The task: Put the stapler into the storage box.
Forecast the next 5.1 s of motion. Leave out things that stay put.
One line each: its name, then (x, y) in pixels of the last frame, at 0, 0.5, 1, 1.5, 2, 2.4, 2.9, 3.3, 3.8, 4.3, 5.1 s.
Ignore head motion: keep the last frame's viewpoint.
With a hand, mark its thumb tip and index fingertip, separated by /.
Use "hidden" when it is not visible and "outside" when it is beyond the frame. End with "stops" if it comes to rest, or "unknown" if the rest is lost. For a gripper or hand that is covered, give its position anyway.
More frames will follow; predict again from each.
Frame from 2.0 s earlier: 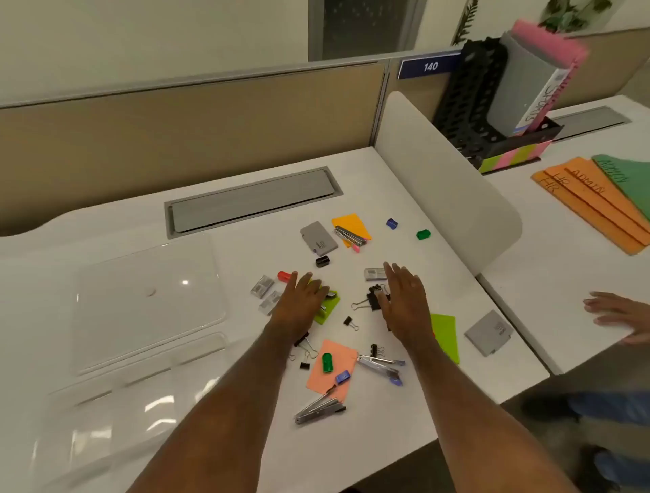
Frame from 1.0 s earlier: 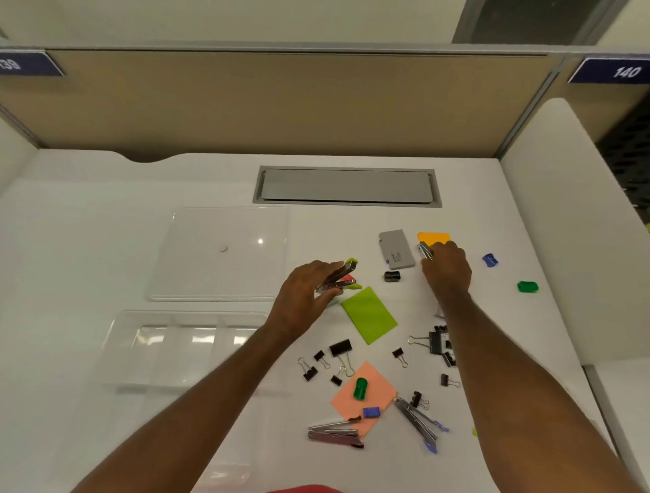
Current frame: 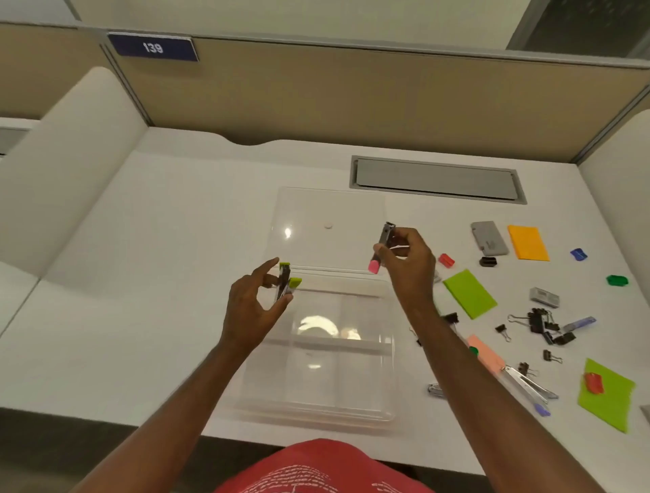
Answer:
green-tipped stapler: (285, 281) (271, 293) (267, 310) (275, 305) stops
pink-tipped stapler: (383, 246) (312, 260) (292, 274) (270, 303) stops
dark metal stapler: (435, 390) (435, 390) (435, 390) (435, 390) (435, 390) (435, 390) (435, 390) (435, 390) (435, 390) (435, 390) (471, 387)
blue-tipped stapler: (529, 388) (529, 388) (529, 388) (529, 388) (529, 388) (529, 388) (529, 388) (529, 388) (529, 388) (529, 388) (516, 367)
left hand: (291, 294)/(277, 259) (275, 304)/(265, 276) (253, 298)/(258, 276) (255, 293)/(249, 271) (267, 286)/(259, 259) (332, 284)/(317, 247) (436, 303)/(424, 261) (507, 340)/(501, 295) (508, 359)/(517, 312) (478, 405)/(470, 355) (471, 396)/(462, 370)
right hand: (378, 246)/(388, 235) (306, 258)/(321, 235) (282, 271)/(294, 252) (275, 289)/(276, 278) (317, 275)/(321, 250) (370, 277)/(384, 247) (461, 286)/(475, 258) (531, 300)/(547, 276) (573, 320)/(584, 296) (537, 357)/(537, 326) (512, 380)/(503, 352)

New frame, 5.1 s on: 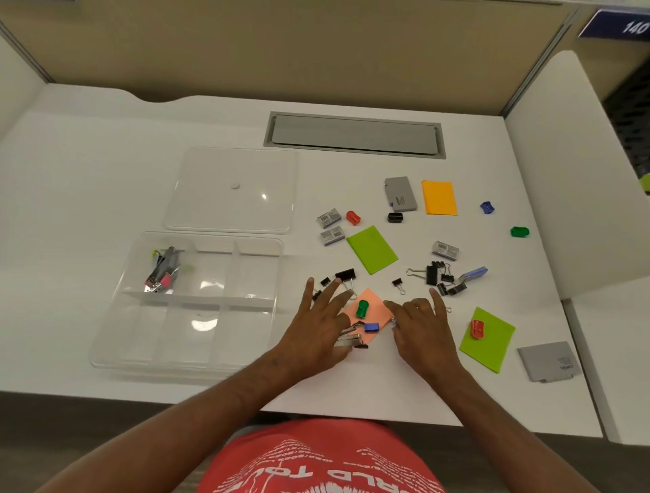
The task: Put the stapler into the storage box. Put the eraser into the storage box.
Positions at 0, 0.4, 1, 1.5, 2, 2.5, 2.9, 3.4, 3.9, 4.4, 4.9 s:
dark metal stapler: (351, 338) (309, 298) (143, 260) (143, 260) (158, 263) stops
blue-tipped stapler: (397, 317) (389, 306) (263, 238) (179, 237) (147, 249) (174, 264) (171, 274) stops
left hand: (348, 347)/(345, 323) (311, 310)/(303, 291) (149, 265)/(143, 249) (139, 263)/(135, 258) (134, 257)/(133, 241) (132, 253)/(131, 235) (140, 258)/(133, 235) (150, 252)/(139, 227) (229, 245)/(218, 209) (310, 251)/(300, 214) (340, 245)/(334, 214)
right hand: (400, 331)/(394, 304) (389, 298)/(388, 277) (268, 232)/(261, 217) (184, 226)/(178, 212) (151, 235)/(141, 228) (168, 242)/(163, 234) (163, 251)/(157, 244) (192, 237)/(207, 210) (259, 235)/(279, 205) (332, 244)/(351, 216) (391, 251)/(409, 226)

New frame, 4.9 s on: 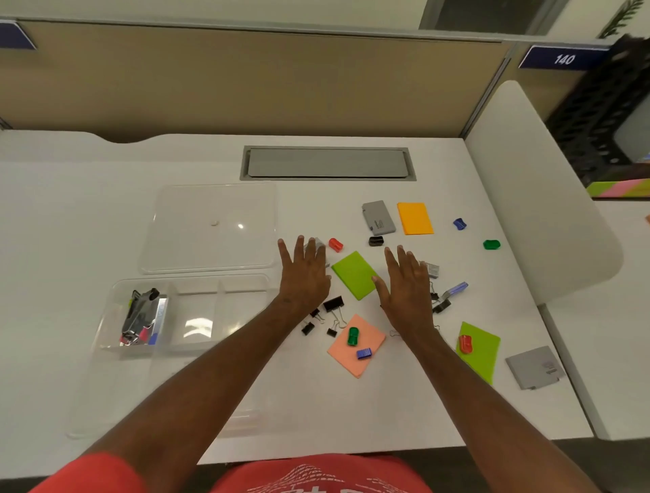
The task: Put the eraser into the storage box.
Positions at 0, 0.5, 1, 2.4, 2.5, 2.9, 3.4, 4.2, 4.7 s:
eraser in printed sleeve: (323, 264) (323, 264) (332, 262) (197, 301) (192, 305) (180, 314) stops
eraser in printed sleeve: (433, 270) (424, 266) (416, 261) (267, 263) (251, 268) (201, 297) (195, 302) (187, 311) (187, 311)
left hand: (326, 275)/(318, 244) (329, 273)/(317, 255) (340, 265)/(332, 246) (199, 303)/(197, 289) (195, 308)/(193, 295) (173, 299)/(174, 283) (217, 282)/(216, 256) (305, 259)/(325, 230) (311, 251)/(332, 231)
right hand: (377, 276)/(392, 250) (423, 273)/(425, 246) (422, 270)/(418, 260) (247, 276)/(244, 259) (227, 281)/(224, 264) (174, 299)/(177, 278) (247, 276)/(248, 254) (374, 272)/(389, 246) (434, 280)/(452, 256)

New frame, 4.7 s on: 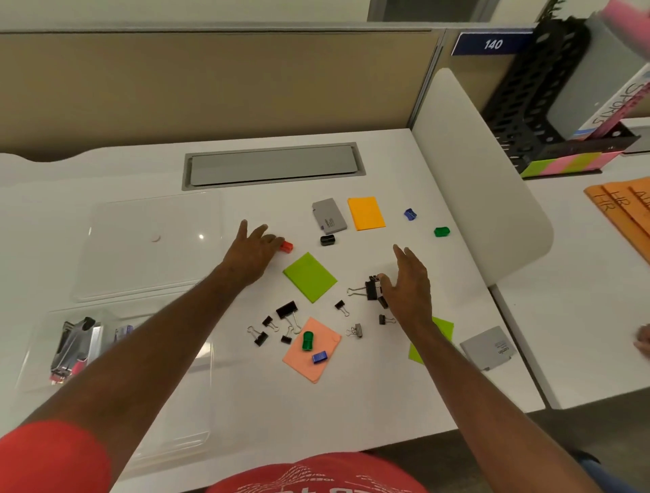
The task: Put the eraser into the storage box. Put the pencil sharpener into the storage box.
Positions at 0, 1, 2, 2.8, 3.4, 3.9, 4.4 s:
eraser in printed sleeve: hidden (276, 255) (126, 331) (138, 331) (146, 331) stops
blue and white eraser: (402, 273) (379, 260) (178, 281) (135, 344) stops
left hand: (259, 258)/(279, 234) (280, 268)/(275, 222) (125, 341)/(99, 291) (127, 325)/(113, 289) (212, 303)/(205, 265) (264, 304)/(262, 267) (283, 296)/(278, 261)
right hand: (384, 274)/(399, 248) (368, 266)/(374, 243) (155, 291)/(156, 271) (167, 305)/(169, 275) (245, 288)/(255, 255) (303, 291)/(314, 261) (326, 280)/(335, 251)

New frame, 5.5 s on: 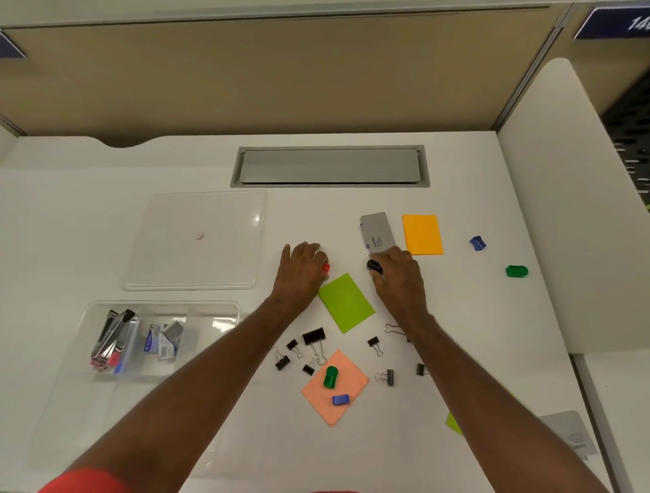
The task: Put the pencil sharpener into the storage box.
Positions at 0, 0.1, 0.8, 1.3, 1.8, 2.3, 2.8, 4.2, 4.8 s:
red pencil sharpener: (326, 267) (327, 270) (245, 317) (235, 327) (225, 337) (216, 347) stops
black pencil sharpener: (375, 266) (378, 268) (288, 298) (222, 333) (225, 331) stops
green pencil sharpener: (331, 377) (331, 377) (331, 377) (331, 377) (331, 377) (331, 377) (328, 378) (406, 384) (399, 362)
blue pencil sharpener: (340, 399) (340, 399) (340, 399) (340, 399) (340, 399) (340, 399) (340, 399) (401, 362) (391, 342)
red pencil sharpener: (467, 397) (467, 397) (467, 397) (467, 397) (467, 397) (467, 397) (467, 397) (476, 379) hidden
left hand: (322, 276)/(319, 262) (325, 277)/(321, 264) (249, 324)/(240, 315) (206, 339)/(201, 323) (255, 346)/(257, 310) (323, 378)/(334, 345) (326, 391)/(329, 369) (408, 397)/(409, 365) (399, 378)/(398, 349)
right hand: (375, 274)/(377, 257) (377, 274)/(379, 261) (281, 311)/(284, 297) (213, 333)/(213, 314) (295, 329)/(296, 303) (371, 331)/(370, 307) (384, 326)/(382, 305) (477, 382)/(463, 373) (530, 280)/(523, 272)

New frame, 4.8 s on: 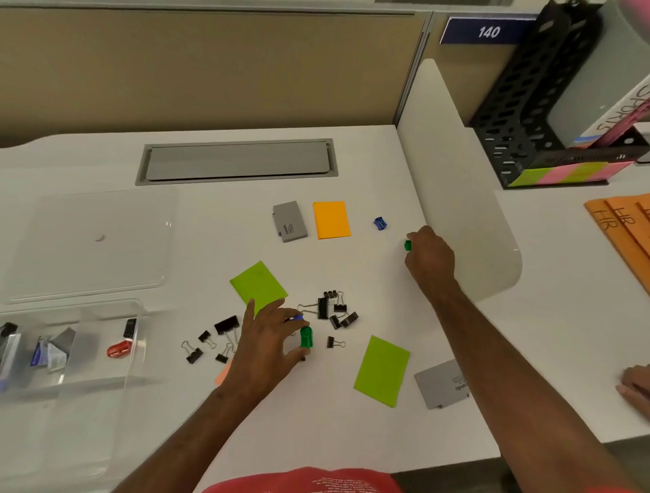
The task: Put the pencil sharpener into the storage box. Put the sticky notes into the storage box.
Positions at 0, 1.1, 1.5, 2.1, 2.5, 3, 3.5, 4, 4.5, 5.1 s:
green pencil sharpener: (306, 336) (258, 352) (203, 337) (170, 338) (116, 352) (108, 357) (103, 363) (98, 370) stops
blue pencil sharpener: (297, 318) (243, 335) (186, 322) (159, 321) (116, 330) (112, 332) stops
red pencil sharpener: hidden hidden hidden (349, 271) (227, 296) (123, 353) (122, 362) (121, 370) stops
green pencil sharpener: (408, 245) (377, 217) (379, 223) (346, 253) (221, 274) (119, 334) (120, 348) (121, 362) stops
black pencil sharpener: (349, 319) (349, 319) (349, 319) (349, 319) (349, 319) (349, 319) (349, 319) (350, 319) (350, 319) (368, 277)
left hand: (306, 351)/(304, 324) (260, 367)/(248, 338) (208, 352)/(188, 326) (171, 356)/(151, 329) (103, 374)/(85, 344) (89, 376)/(79, 345) (119, 366)/(111, 318) (260, 360)/(261, 315) (324, 352)/(323, 314) (250, 349)/(241, 317)
right hand: (420, 250)/(416, 244) (383, 221)/(378, 216) (380, 234)/(376, 224) (338, 263)/(338, 253) (208, 293)/(201, 278) (102, 346)/(89, 332) (149, 332)/(156, 300) (295, 326)/(301, 298) (341, 330)/(350, 303) (357, 281)/(360, 269)

